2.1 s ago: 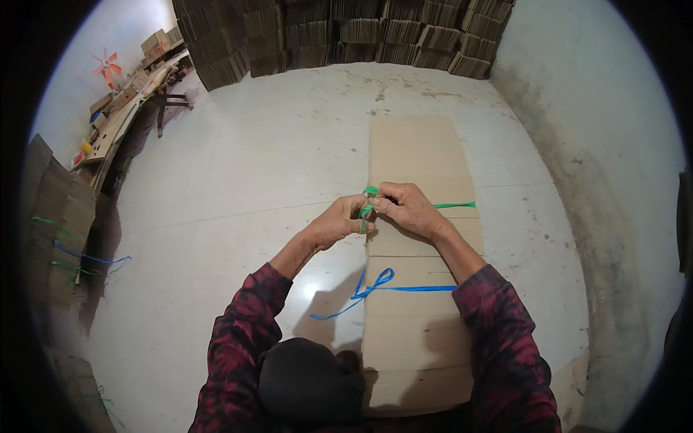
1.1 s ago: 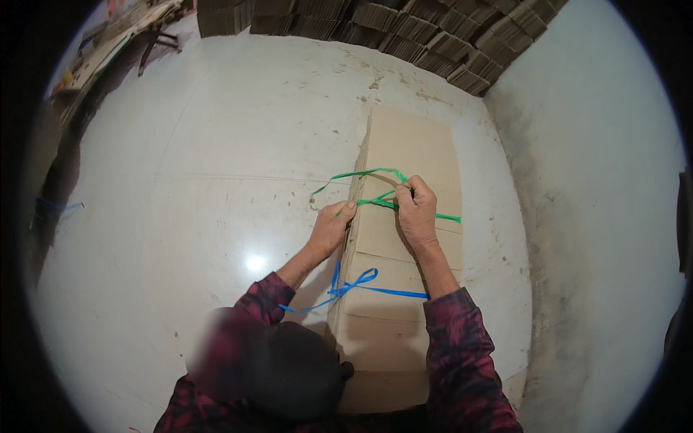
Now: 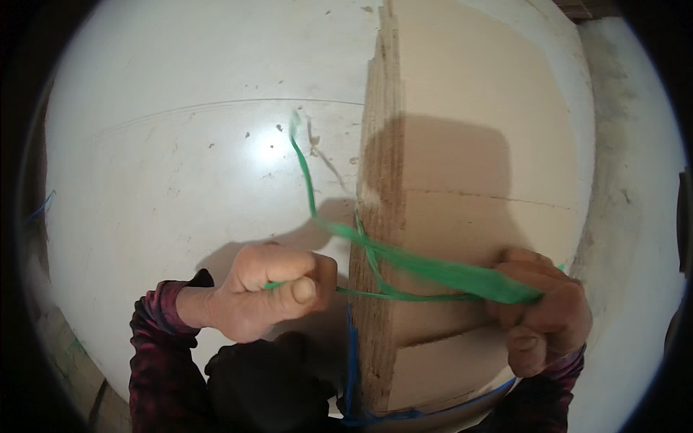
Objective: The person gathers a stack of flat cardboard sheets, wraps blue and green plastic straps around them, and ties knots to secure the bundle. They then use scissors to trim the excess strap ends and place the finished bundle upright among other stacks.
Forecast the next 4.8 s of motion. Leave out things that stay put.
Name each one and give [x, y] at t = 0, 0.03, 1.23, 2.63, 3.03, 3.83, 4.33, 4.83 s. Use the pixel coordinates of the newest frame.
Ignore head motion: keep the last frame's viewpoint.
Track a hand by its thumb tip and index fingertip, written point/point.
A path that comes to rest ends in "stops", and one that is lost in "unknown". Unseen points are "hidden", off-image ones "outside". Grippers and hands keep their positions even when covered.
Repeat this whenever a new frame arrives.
green plastic strap: [406, 287] [406, 284] [438, 286] [431, 268] [421, 246] [419, 221] [418, 238] [422, 239]
left hand: [316, 297]/[292, 313] [305, 286]/[285, 306] [353, 269]/[379, 275] [438, 250]/[432, 244] [402, 240]/[404, 233] [413, 217]/[406, 212] [409, 232]/[390, 230] [411, 227]/[394, 231]
right hand: [499, 341]/[517, 334] [510, 337]/[524, 328] [518, 270]/[517, 276] [438, 302]/[449, 302] [435, 257]/[441, 243] [433, 234]/[444, 233] [439, 244]/[436, 230] [450, 240]/[440, 228]

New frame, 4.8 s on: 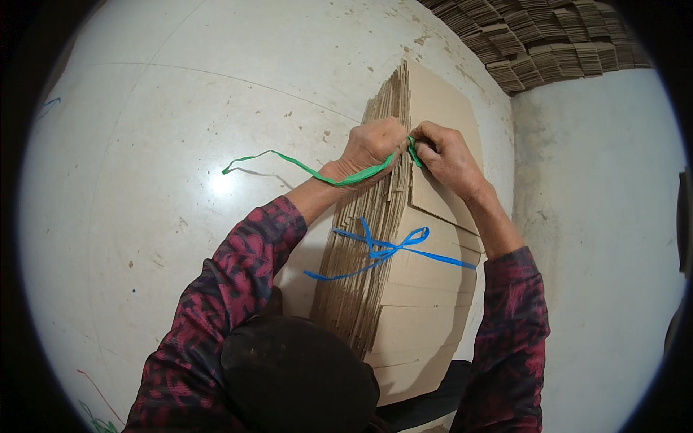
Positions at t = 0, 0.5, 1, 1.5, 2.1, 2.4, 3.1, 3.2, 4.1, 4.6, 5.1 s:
bundle of flat cardboard sheets: [412, 220] [412, 220] [412, 220] [393, 219] [397, 225] outside hidden hidden hidden hidden hidden
green plastic strap: [409, 146] [409, 148] [420, 147] [400, 157] [484, 299] hidden hidden hidden hidden hidden hidden
left hand: [405, 140]/[398, 139] [395, 149]/[387, 160] [338, 215]/[322, 227] [383, 162]/[378, 183] [321, 262]/[368, 269] unknown
right hand: [422, 146]/[417, 143] [427, 141]/[432, 142] [484, 153]/[482, 138] [425, 241]/[412, 238] [512, 216]/[493, 194] [651, 311]/[642, 226] unknown

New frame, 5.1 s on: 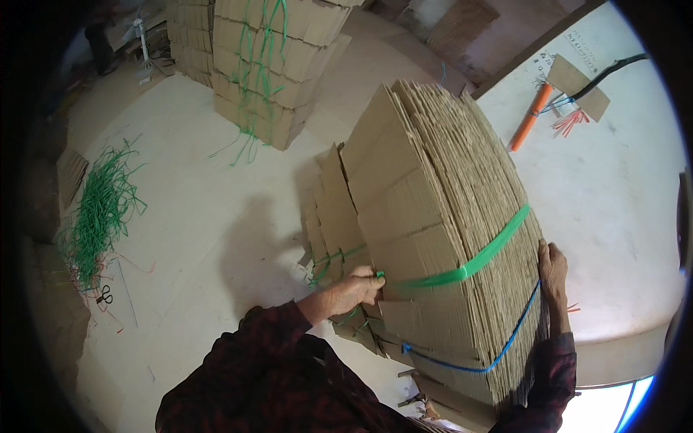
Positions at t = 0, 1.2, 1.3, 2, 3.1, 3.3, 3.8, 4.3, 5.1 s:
bundle of flat cardboard sheets: [449, 249] [421, 268] [419, 272] [416, 278] [408, 254] [406, 255] [435, 255] stops
green plastic strap: [455, 275] [399, 241] [404, 244] [390, 234] [398, 221] stops
left hand: [381, 279]/[391, 278] [339, 261]/[344, 270] [344, 263]/[348, 271] [338, 322]/[340, 325] [405, 239]/[416, 216] [410, 245]/[423, 225] [182, 397]/[180, 383] outside unknown
right hand: [543, 240]/[545, 258] [484, 197]/[485, 205] [487, 202]/[488, 212] [481, 200]/[481, 207] [450, 239]/[464, 228] [450, 245]/[462, 232] [474, 243]/[472, 232] [206, 350]/[200, 330] [196, 372]/[197, 358]

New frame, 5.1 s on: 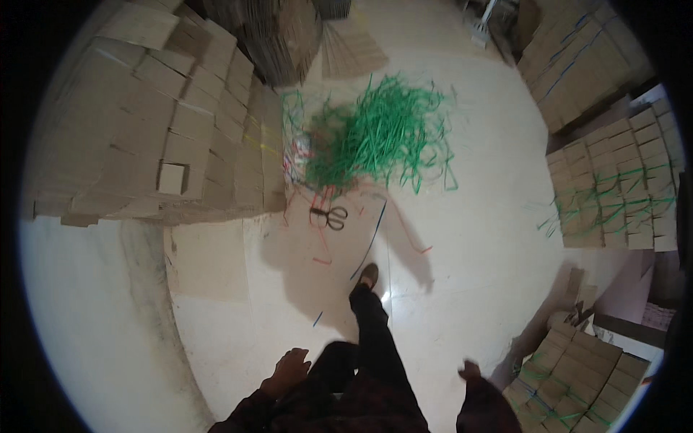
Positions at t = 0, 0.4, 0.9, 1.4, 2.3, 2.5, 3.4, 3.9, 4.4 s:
black scissors: [330, 216] [330, 216] [327, 216] [327, 254] [442, 420] outside outside [585, 410] outside
left hand: [309, 362]/[306, 350] [275, 336]/[267, 318] [239, 297]/[235, 282] [236, 288]/[236, 272] [334, 253]/[327, 252] [376, 277]/[371, 280] [582, 402]/[579, 404] [586, 399]/[581, 401] [538, 410]/[538, 404]
right hand: [456, 372]/[462, 360] [379, 246]/[379, 234] [336, 225]/[331, 214] [319, 265]/[335, 251] [436, 413]/[433, 409] outside outside [581, 410]/[574, 407] outside

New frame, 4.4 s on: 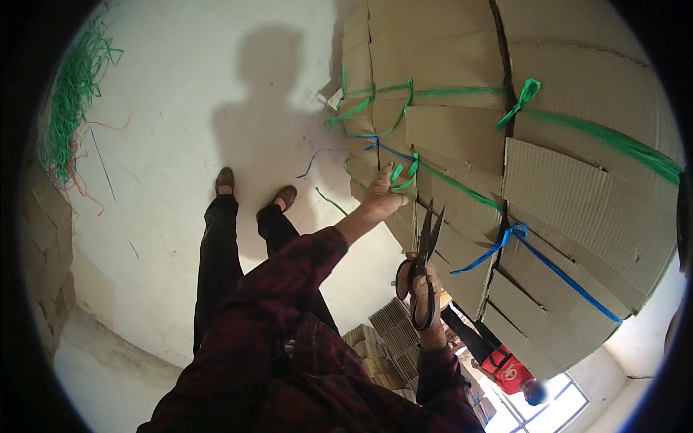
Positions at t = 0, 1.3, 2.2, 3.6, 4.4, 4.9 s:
black scissors: [421, 263] [407, 196] [372, 153] [351, 145] [363, 190] [361, 164]
bunch of strap offcuts: [398, 179] [387, 129] [335, 90] [292, 109] [349, 148] [340, 150]
left hand: [403, 186]/[397, 172] [391, 133]/[393, 136] [339, 100]/[340, 100] [300, 111]/[297, 113] [356, 152]/[356, 158] [343, 155]/[342, 159]
right hand: [421, 278]/[408, 256] [410, 213]/[401, 205] [382, 174]/[374, 171] [359, 161]/[351, 162] [368, 206]/[362, 204] [367, 178]/[358, 178]

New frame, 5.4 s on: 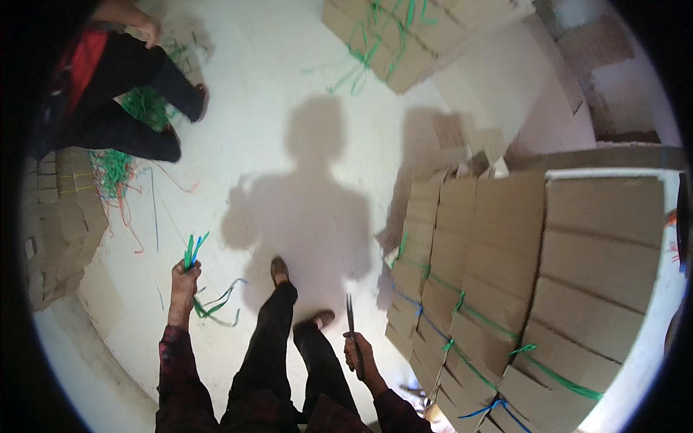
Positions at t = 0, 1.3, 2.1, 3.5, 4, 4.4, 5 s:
black scissors: [353, 336] outside outside outside outside outside outside
bunch of strap offcuts: [191, 260] outside outside outside outside outside outside
left hand: [199, 267]/[199, 265] outside outside outside outside outside outside
right hand: [346, 339]/[343, 338] outside outside outside unknown

